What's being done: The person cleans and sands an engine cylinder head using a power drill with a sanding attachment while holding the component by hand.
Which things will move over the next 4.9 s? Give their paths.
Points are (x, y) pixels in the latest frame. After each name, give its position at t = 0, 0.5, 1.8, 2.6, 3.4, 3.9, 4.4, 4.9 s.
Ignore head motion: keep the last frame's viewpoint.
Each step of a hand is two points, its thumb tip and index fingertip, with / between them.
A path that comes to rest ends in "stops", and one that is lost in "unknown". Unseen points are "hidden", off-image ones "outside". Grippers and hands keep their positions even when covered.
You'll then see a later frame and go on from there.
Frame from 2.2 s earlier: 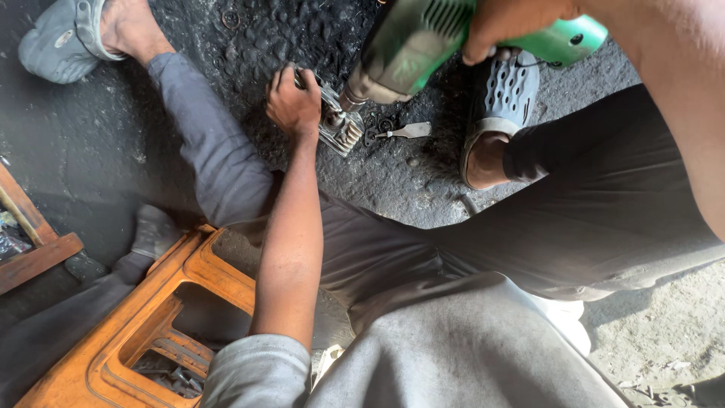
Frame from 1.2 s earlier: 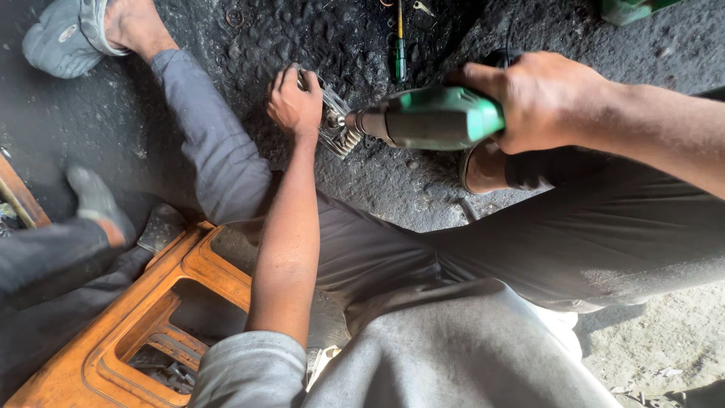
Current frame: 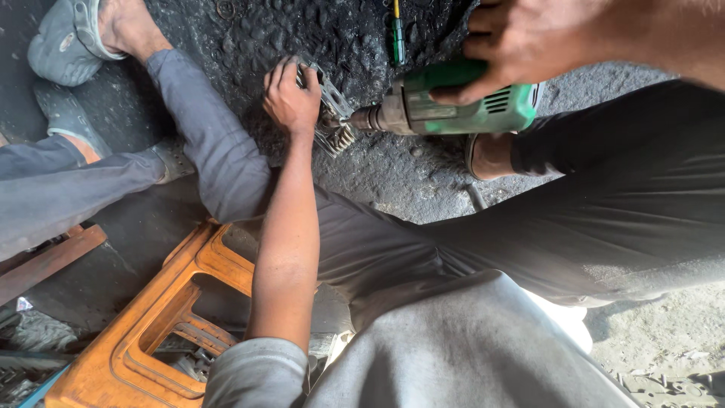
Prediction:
green power drill: (453, 100) (441, 121) (438, 58) (448, 18) (432, 17) (425, 71) (451, 27) (415, 43)
left hand: (302, 66)/(295, 57) (299, 62)/(291, 54) (292, 67)/(278, 67) (299, 71)/(290, 72) (295, 69)/(286, 69) stops
right hand: (529, 62)/(457, 73) (533, 98)/(451, 97) (493, 22)/(471, 1) (527, 36)/outside (509, 43)/outside (508, 64)/(426, 18) (520, 58)/outside (501, 62)/(489, 1)

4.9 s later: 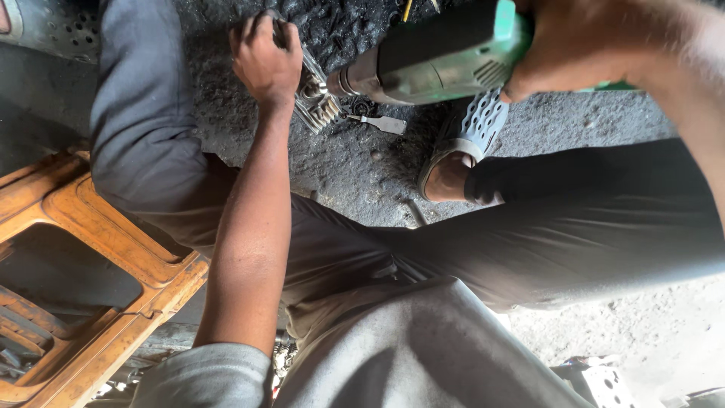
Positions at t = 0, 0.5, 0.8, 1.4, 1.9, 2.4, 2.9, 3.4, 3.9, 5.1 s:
green power drill: (447, 54) (470, 21) (461, 83) (422, 173) (449, 142) (454, 144) (438, 145) (440, 145) (417, 126) (449, 125)
finned metal cylinder head: (308, 83) (311, 84) (306, 86) (307, 84) (306, 85) (296, 74) (296, 74) (296, 74) (286, 56) (285, 66)
left hand: (283, 22)/(272, 16) (282, 21)/(270, 17) (281, 24)/(271, 20) (285, 28)/(273, 22) (283, 29)/(270, 18) (289, 64)/(236, 75) (345, 92)/(347, 96) (282, 27)/(249, 17) outside (283, 3)/outside
right hand: (520, 103)/(520, 49) (532, 46)/(538, 31) (516, 110)/(501, 46) (467, 181)/(425, 147) (482, 149)/(437, 128) (475, 179)/(434, 145) (475, 173)/(429, 153) (473, 160)/(418, 149) (478, 156)/(424, 89) (491, 124)/(434, 108)

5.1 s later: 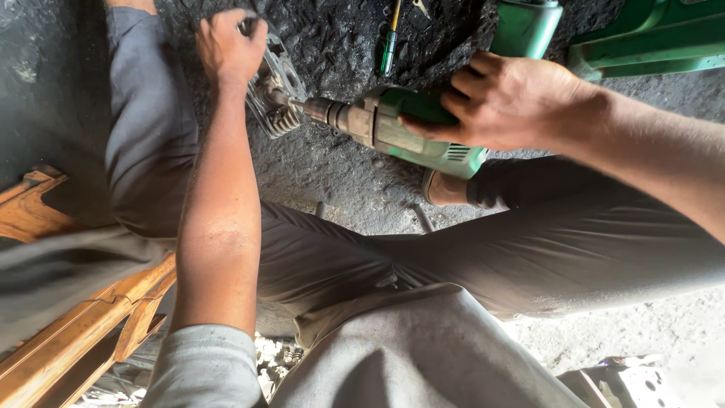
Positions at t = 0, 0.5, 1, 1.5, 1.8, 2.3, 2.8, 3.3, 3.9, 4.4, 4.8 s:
green power drill: (421, 130) (410, 135) (408, 146) (374, 135) (393, 134) (361, 156) (377, 97) (381, 140) (376, 119) (377, 93) (379, 105)
finned metal cylinder head: (270, 84) (270, 80) (271, 76) (264, 64) (264, 66) (272, 70) (274, 70) (276, 75) (270, 77) stops
left hand: (261, 23)/(251, 16) (254, 21)/(246, 15) (253, 12)/(239, 10) outside outside (213, 42)/(206, 54) (211, 61)/(224, 79) (210, 61)/(220, 80) (205, 61)/(213, 85) (209, 66)/(221, 86) (208, 67)/(221, 86)
right hand: (465, 125)/(403, 116) (447, 135)/(390, 118) (441, 150)/(389, 125) (422, 156)/(380, 95) (433, 147)/(370, 122) (423, 179)/(375, 117) (442, 130)/(405, 63) (443, 178)/(396, 100) (440, 146)/(407, 74) (439, 116)/(393, 50) (438, 133)/(393, 62)

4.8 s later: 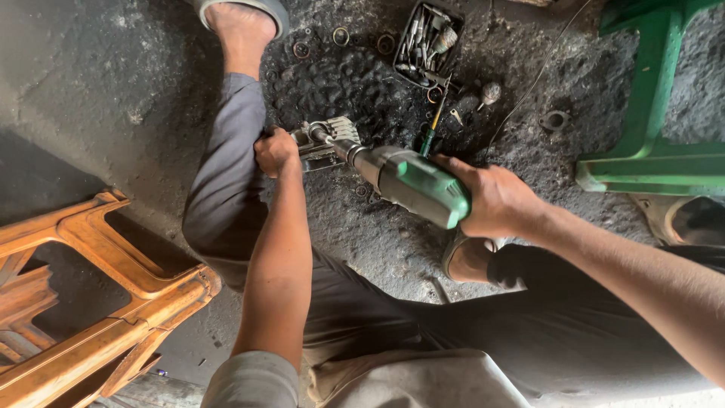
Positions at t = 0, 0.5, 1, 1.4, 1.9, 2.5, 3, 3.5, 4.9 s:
green power drill: (417, 185) (417, 174) (411, 163) (413, 167) (407, 189) (383, 256) (386, 252) (378, 251) (393, 261)
finned metal cylinder head: (317, 144) (313, 144) (308, 143) (309, 142) (315, 151) (337, 169) (335, 165) (323, 156) (320, 156)
left hand: (270, 126)/(277, 142) (268, 128)/(273, 142) (262, 122)/(268, 144) (262, 121)/(266, 141) (270, 134)/(268, 146) (298, 168)/(296, 167) (297, 166)/(296, 171) (286, 160)/(289, 161) (278, 144)/(278, 149)
right hand: (466, 215)/(434, 153) (466, 202)/(432, 145) (463, 193)/(425, 141) (464, 199)/(425, 139) (461, 219)/(421, 162) (422, 274)/(395, 222) (426, 282)/(398, 221) (424, 286)/(395, 223) (427, 293)/(400, 237)

